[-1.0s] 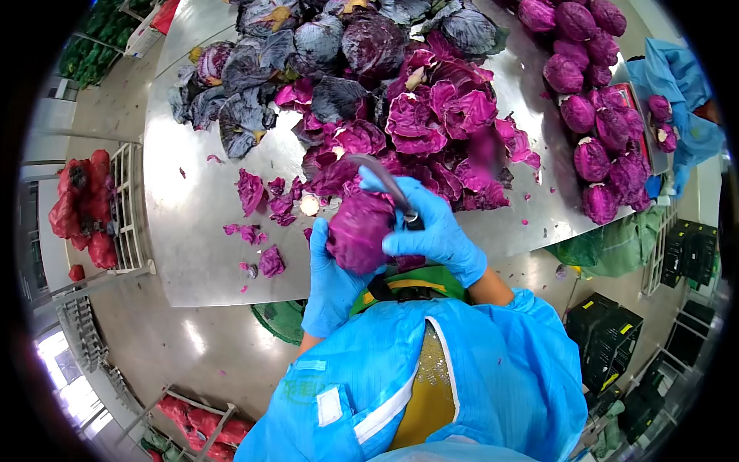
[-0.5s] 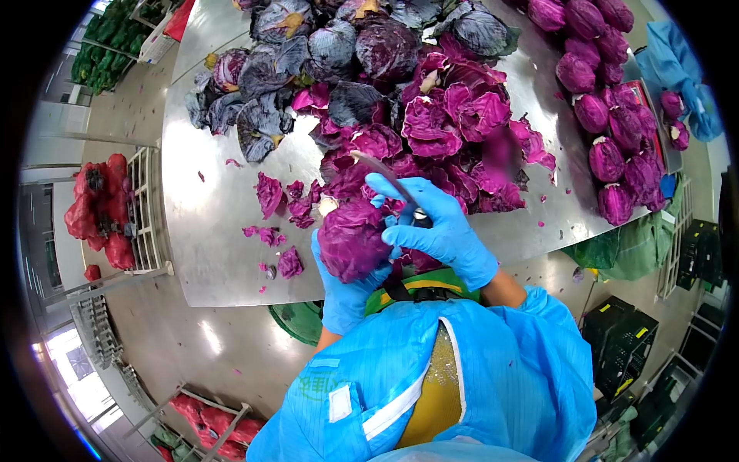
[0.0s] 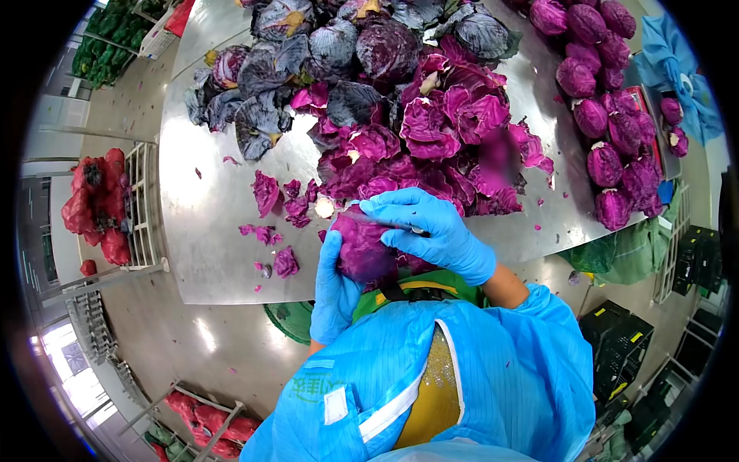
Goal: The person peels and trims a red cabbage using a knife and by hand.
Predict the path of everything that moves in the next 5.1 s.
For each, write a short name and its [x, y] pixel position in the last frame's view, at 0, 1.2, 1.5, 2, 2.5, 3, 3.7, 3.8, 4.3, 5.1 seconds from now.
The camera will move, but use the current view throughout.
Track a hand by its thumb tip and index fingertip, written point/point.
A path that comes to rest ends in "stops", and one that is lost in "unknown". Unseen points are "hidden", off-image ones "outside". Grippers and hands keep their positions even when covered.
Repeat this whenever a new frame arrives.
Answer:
red cabbage head: [364, 245] [357, 251] [368, 270] [377, 256] [363, 263] [360, 262] [363, 284] [357, 278] [364, 243] [369, 229]
curved knife with wooden handle: [395, 228] [380, 243] [410, 225] [398, 206] [392, 239] [386, 266] [402, 178] [403, 170] [412, 171] [412, 171]
left hand: [323, 231]/[350, 217] [309, 238]/[343, 225] [342, 250]/[370, 236] [353, 249]/[358, 226] [386, 281]/[341, 234] [388, 280]/[339, 236] [386, 308]/[338, 248] [379, 305]/[332, 242] [364, 262]/[331, 207] [372, 258]/[358, 228]
right hand: [385, 244]/[369, 211] [374, 255]/[351, 214] [414, 208]/[402, 187] [378, 241]/[368, 215] [392, 231]/[392, 208] [394, 251]/[391, 221] [416, 171]/[413, 138] [399, 177]/[403, 117] [369, 289]/[366, 183] [377, 262]/[368, 173]

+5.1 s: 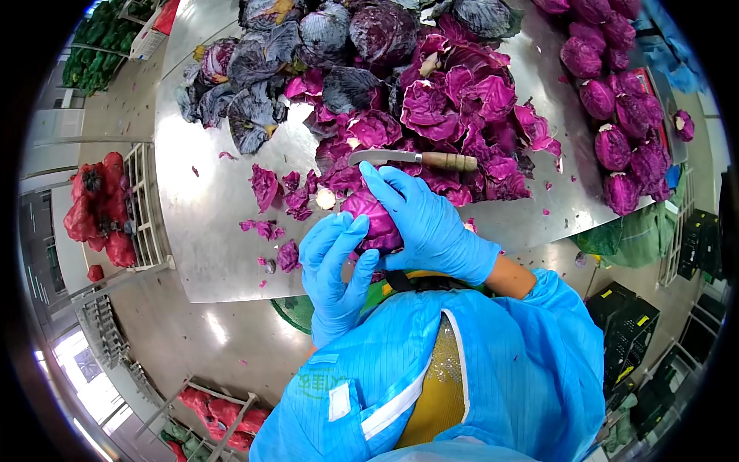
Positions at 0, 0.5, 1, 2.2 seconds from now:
red cabbage head: [372, 223] [376, 218] [377, 230] [386, 258]
left hand: [377, 253]/[360, 223] [381, 255]/[348, 213] [369, 240]/[348, 198] [349, 236]/[350, 224]
right hand: [382, 256]/[368, 164] [384, 255]/[375, 160] [384, 275]/[369, 181] [398, 273]/[378, 233]

